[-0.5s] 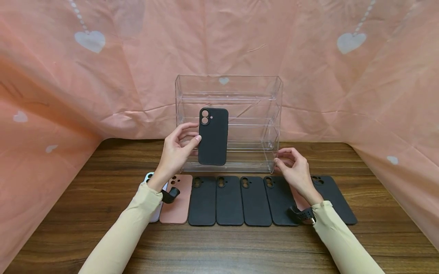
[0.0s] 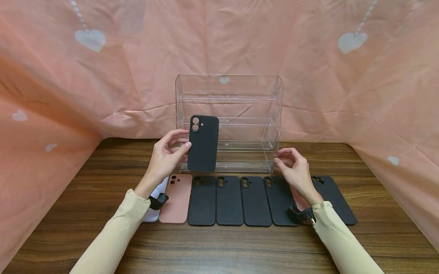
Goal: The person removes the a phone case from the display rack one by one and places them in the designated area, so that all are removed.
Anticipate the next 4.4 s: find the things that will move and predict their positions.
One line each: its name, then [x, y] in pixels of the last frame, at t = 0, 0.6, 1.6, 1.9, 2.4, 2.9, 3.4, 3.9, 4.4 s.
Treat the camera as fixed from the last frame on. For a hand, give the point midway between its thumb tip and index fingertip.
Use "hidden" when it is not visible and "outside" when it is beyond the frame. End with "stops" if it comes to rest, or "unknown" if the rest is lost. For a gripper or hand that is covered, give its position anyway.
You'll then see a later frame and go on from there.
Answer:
black phone case: [203, 143] [185, 152] [156, 163] [145, 167] [136, 176] [125, 183] [121, 195] stops
left hand: [194, 138] [176, 145] [147, 158] [137, 161] [129, 168] [119, 176] [118, 185] [120, 186] [122, 191]

